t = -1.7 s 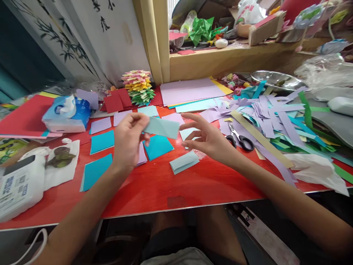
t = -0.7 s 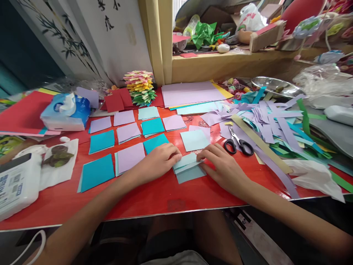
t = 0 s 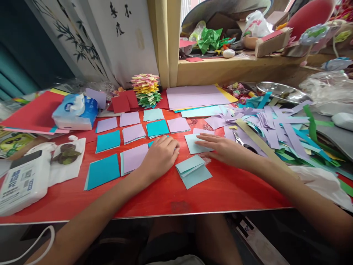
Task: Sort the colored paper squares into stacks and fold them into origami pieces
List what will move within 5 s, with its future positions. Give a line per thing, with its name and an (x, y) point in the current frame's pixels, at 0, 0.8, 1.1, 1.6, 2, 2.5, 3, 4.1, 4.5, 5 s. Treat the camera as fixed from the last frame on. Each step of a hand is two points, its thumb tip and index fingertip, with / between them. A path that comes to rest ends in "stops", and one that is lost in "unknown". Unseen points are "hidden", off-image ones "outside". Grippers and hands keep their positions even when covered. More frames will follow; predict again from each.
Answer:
light blue paper square: (196, 144) (197, 125) (179, 126) (177, 132) (184, 133) (180, 143) (178, 142) (183, 147) (202, 134) (201, 180)
left hand: (177, 148)/(178, 152) (177, 140)/(175, 130) (167, 128)/(165, 129) (166, 129)/(170, 125) (170, 140)/(183, 136) (180, 139)/(181, 128) (178, 137)/(178, 129) (184, 141)/(181, 144) (178, 138)/(180, 137) (184, 156)/(185, 160)
right hand: (204, 153)/(195, 144) (209, 126)/(203, 126) (192, 118)/(190, 122) (188, 128)/(183, 132) (196, 122)/(187, 128) (188, 133)/(178, 133) (190, 131)/(180, 134) (192, 133)/(189, 141) (219, 125)/(214, 130) (214, 168)/(214, 170)

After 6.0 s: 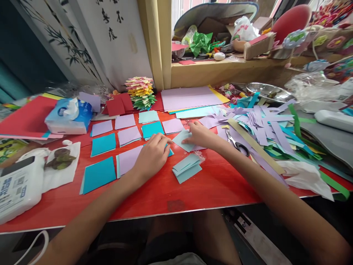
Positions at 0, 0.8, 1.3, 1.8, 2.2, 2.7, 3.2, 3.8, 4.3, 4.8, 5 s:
light blue paper square: (184, 141) (176, 138) (174, 137) (176, 139) (175, 141) (175, 142) (168, 156) (188, 130) (196, 177) hidden hidden
left hand: (169, 145)/(172, 145) (167, 135)/(162, 131) (161, 137)/(174, 130) (169, 140)/(176, 137) (170, 139)/(174, 134) (170, 140)/(175, 135) (174, 141)/(172, 136) (170, 140)/(171, 135) (178, 150)/(180, 152) (181, 155)/(183, 157) (182, 157)/(185, 160)
right hand: (183, 142)/(186, 131) (179, 128)/(183, 134) (182, 129)/(177, 134) (180, 133)/(174, 134) (180, 134)/(173, 134) (180, 134)/(173, 135) (173, 142)/(173, 143) (199, 116)/(198, 120) (202, 162)/(203, 170) (209, 179)/(204, 182) (198, 179)/(191, 175)

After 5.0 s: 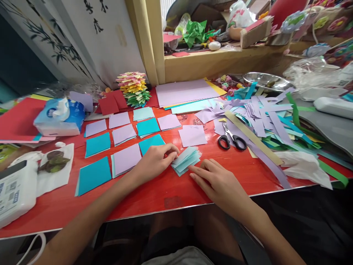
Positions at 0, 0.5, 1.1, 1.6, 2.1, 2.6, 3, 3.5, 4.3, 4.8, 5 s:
lilac paper square: (192, 135) (192, 135) (192, 135) (192, 135) (192, 135) (192, 135) (192, 135) (188, 136) (187, 126) (173, 133) (171, 131)
left hand: (177, 153)/(181, 156) (187, 164)/(187, 152) (184, 155)/(180, 143) (184, 155)/(186, 149) (182, 160)/(195, 148) (184, 158)/(190, 147) (181, 155)/(184, 148) (172, 145)/(176, 141) (171, 145)/(173, 140) (163, 135)/(159, 130) (158, 132)/(158, 130)
right hand: (194, 175)/(187, 171) (195, 162)/(191, 164) (198, 162)/(194, 165) (197, 163)/(192, 164) (192, 163)/(188, 149) (195, 163)/(188, 157) (200, 159)/(196, 156) (191, 145)/(182, 127) (184, 128)/(183, 124) (173, 129)/(172, 127) (174, 128)/(171, 126)

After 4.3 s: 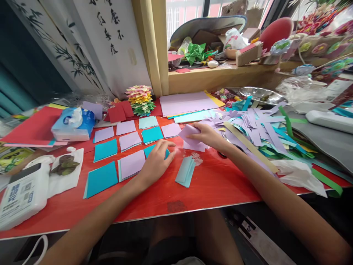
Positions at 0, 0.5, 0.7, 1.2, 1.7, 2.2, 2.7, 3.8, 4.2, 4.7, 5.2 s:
lilac paper square: (190, 135) (177, 141) (175, 139) (177, 139) (174, 150) (171, 149) (171, 152) (193, 125) (197, 178) (189, 174) (189, 174)
left hand: (175, 152)/(177, 147) (168, 142)/(165, 137) (164, 139)/(163, 137) (163, 145)/(174, 140) (172, 145)/(174, 139) (170, 143)/(170, 138) (173, 144)/(171, 141) (175, 148)/(172, 154) (180, 158)/(180, 161) (180, 161)/(185, 160) (179, 160)/(184, 159)
right hand: (187, 137)/(186, 133) (177, 137)/(176, 135) (178, 137)/(175, 134) (183, 128)/(176, 135) (177, 139)/(172, 142) (177, 136)/(171, 143) (176, 141)/(173, 148) (202, 117)/(202, 123) (196, 165)/(204, 172) (198, 145)/(195, 147) (194, 147)/(192, 144)

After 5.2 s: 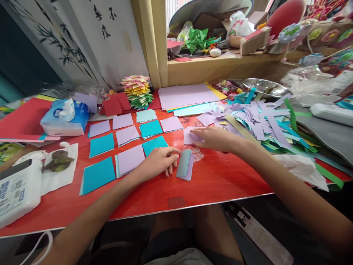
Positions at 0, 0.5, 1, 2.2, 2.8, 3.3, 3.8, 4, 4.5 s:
lilac paper square: (192, 135) (176, 129) (166, 122) (165, 129) (165, 149) (171, 146) (168, 151) (158, 142) (191, 169)
left hand: (180, 156)/(184, 154) (175, 141)/(174, 130) (164, 131)/(167, 130) (160, 131)/(159, 122) (169, 137)/(170, 138) (167, 135)/(166, 140) (167, 134)/(166, 139) (145, 120)/(146, 124) (173, 143)/(173, 148)
right hand: (195, 142)/(193, 138) (191, 131)/(180, 131) (184, 113)/(172, 120) (172, 128)/(174, 135) (169, 140)/(175, 146) (171, 132)/(173, 137) (166, 141)/(170, 147) (170, 147)/(175, 154) (179, 156)/(184, 166)

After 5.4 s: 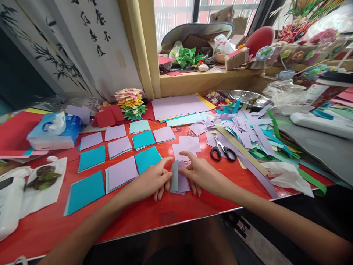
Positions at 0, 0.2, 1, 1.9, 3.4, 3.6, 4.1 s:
lilac paper square: (183, 151) (183, 151) (183, 151) (183, 151) (158, 140) (159, 142) (161, 148)
left hand: (174, 172)/(177, 159) (174, 171)/(176, 159) (175, 173)/(176, 161) (175, 172)/(178, 166) (148, 142)/(148, 136) (147, 143)/(153, 139) (148, 144)/(157, 142)
right hand: (180, 168)/(177, 155) (187, 158)/(182, 149) (179, 179)/(182, 174) (185, 180)/(181, 185) (165, 138)/(161, 139) (169, 130)/(163, 135) (166, 139)/(161, 141)

